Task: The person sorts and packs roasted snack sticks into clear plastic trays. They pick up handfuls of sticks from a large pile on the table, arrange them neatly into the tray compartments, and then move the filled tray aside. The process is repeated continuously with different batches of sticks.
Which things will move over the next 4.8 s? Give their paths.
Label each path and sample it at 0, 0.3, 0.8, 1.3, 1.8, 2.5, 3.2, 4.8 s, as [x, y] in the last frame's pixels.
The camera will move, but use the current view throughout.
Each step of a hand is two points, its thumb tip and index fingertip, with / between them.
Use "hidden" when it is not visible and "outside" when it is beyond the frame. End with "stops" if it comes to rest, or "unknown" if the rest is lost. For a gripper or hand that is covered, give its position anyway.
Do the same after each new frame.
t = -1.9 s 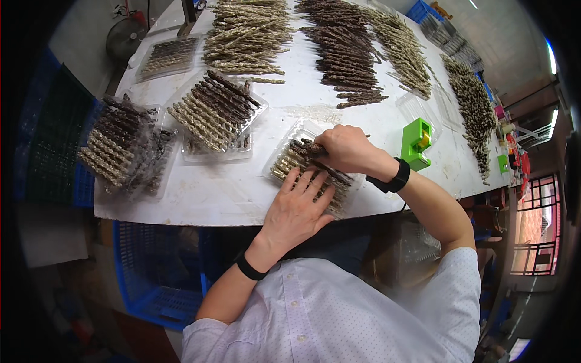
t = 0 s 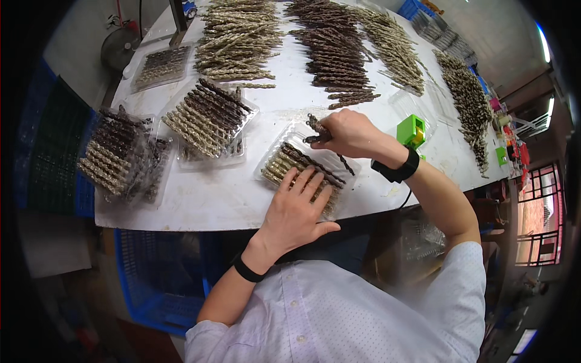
bunch of dark brown snack sticks: [329, 141] [323, 148] [322, 159] [331, 134] [322, 143] [322, 141] [336, 128] [329, 129]
right hand: [311, 148]/[328, 138] [308, 156]/[324, 144] [309, 160]/[322, 148] [306, 135]/[331, 141] [314, 148]/[327, 141] [315, 143]/[324, 138] [322, 125]/[324, 126] [307, 129]/[319, 123]

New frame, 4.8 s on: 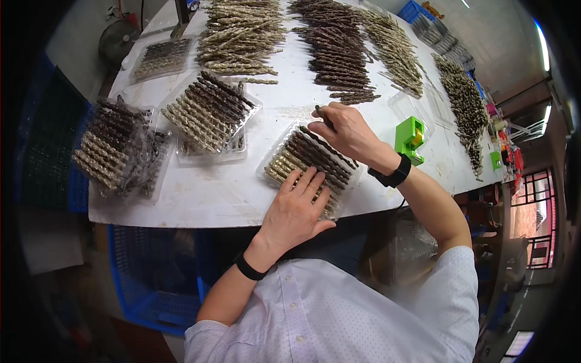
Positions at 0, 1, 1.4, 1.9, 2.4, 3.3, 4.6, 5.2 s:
clear plastic tray filled with snack sticks: [310, 168] [310, 168] [311, 177] [315, 182] [255, 108] [209, 105] [210, 108] [208, 110]
bunch of dark brown snack sticks: [330, 127] [327, 150] hidden hidden hidden hidden hidden hidden
left hand: [332, 224]/[326, 190] [332, 229]/[326, 192] [325, 235]/[324, 205] [310, 239]/[317, 229] [235, 179]/[241, 162] [257, 196]/[256, 183] [224, 82]/[213, 97] [224, 83]/[214, 95]
right hand: [309, 127]/[320, 121] [323, 141]/[319, 132] [339, 157]/[339, 155] [352, 164]/[350, 165] [301, 88]/[304, 99] [333, 167]/[338, 161] [260, 152]/[250, 120] [257, 150]/[246, 120]

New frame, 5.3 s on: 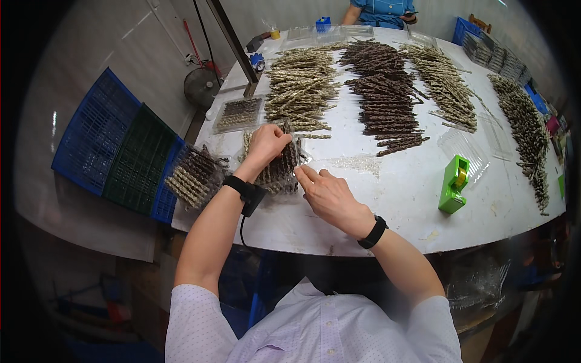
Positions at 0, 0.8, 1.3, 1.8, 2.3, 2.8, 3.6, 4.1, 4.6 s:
clear ribbed plastic tray: [464, 154] [464, 154] [464, 154] [464, 154] [464, 154] [464, 154] [480, 124] [355, 216] [343, 211]
left hand: [289, 137]/[281, 142] [287, 138]/[283, 127] [311, 173]/[311, 153] [324, 237]/[322, 225] [325, 240]/[323, 230] [314, 236]/[314, 228] [315, 237]/[314, 230] [350, 247]/[352, 239] [346, 244]/[345, 237]
right hand: [311, 193]/[302, 168] [307, 194]/[298, 170] [332, 221]/[326, 199] [405, 228]/[403, 224] [395, 232]/[395, 230] [384, 230]/[386, 231] [490, 157]/[491, 158] [394, 244]/[391, 241] [332, 130]/[322, 114]

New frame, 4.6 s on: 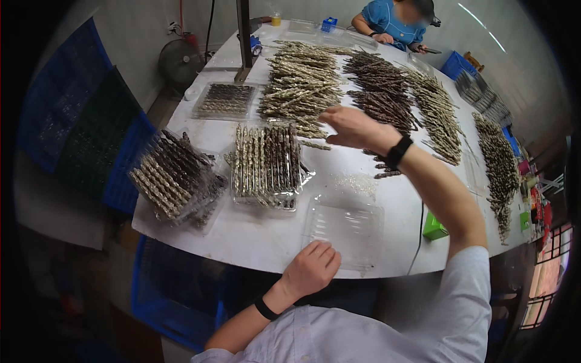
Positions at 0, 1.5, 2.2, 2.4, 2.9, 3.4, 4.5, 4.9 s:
bunch of pale twisted snack sticks: hidden [319, 138] [321, 132] [321, 131] [339, 121] [381, 154] [370, 161] [381, 161]
right hand: [330, 141]/[322, 122] [327, 139]/[330, 143] [322, 132]/[324, 130] [324, 135]/[324, 133] [337, 132]/[341, 131] [368, 151]/[373, 147] [355, 158]/[356, 161] [367, 153]/[366, 157]

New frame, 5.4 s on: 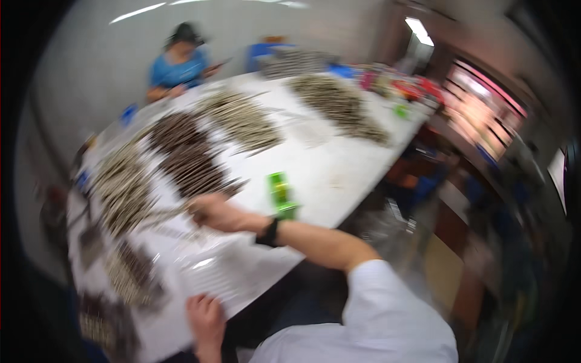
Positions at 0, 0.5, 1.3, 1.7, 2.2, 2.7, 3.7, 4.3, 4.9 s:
bunch of pale twisted snack sticks: [195, 213] [193, 260] [210, 278] [212, 279] [213, 278] [216, 278] [220, 264] [222, 273] [221, 273]
left hand: [219, 308]/[217, 304] [215, 306]/[212, 303] [228, 305]/[225, 297] [228, 303]/[224, 295] [229, 304]/[224, 296] [226, 300]/[222, 293] stops
right hand: [199, 221]/[192, 215] [205, 270]/[189, 262] [214, 286]/[211, 276] [216, 284]/[211, 274] [218, 283]/[216, 276] [224, 283]/[220, 276] [220, 279]/[228, 268] [225, 280]/[227, 272] [225, 279]/[225, 272]

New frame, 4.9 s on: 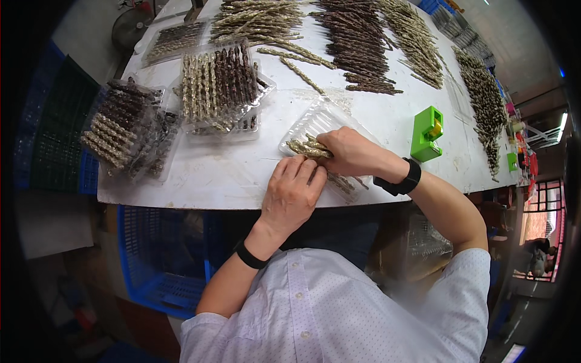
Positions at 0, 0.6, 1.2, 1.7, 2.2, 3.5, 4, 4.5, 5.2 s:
bunch of pale twisted snack sticks: [324, 152] [328, 149] [310, 139] [330, 144] [330, 153] [332, 152] [344, 127] [334, 148] [335, 152]
left hand: [317, 181]/[318, 170] [317, 181]/[317, 170] [315, 184]/[320, 170] [315, 184]/[317, 172] [314, 182]/[316, 173] [318, 178]/[320, 169] [320, 185]/[325, 160] [322, 185]/[321, 164] [321, 185]/[324, 160]
right hand: [325, 161]/[328, 154] [322, 157]/[329, 149] [298, 150]/[310, 139] [323, 159]/[328, 156] [320, 167]/[328, 163] [324, 164]/[335, 155] [326, 134]/[340, 135] [320, 162]/[337, 154] [328, 156]/[336, 153]

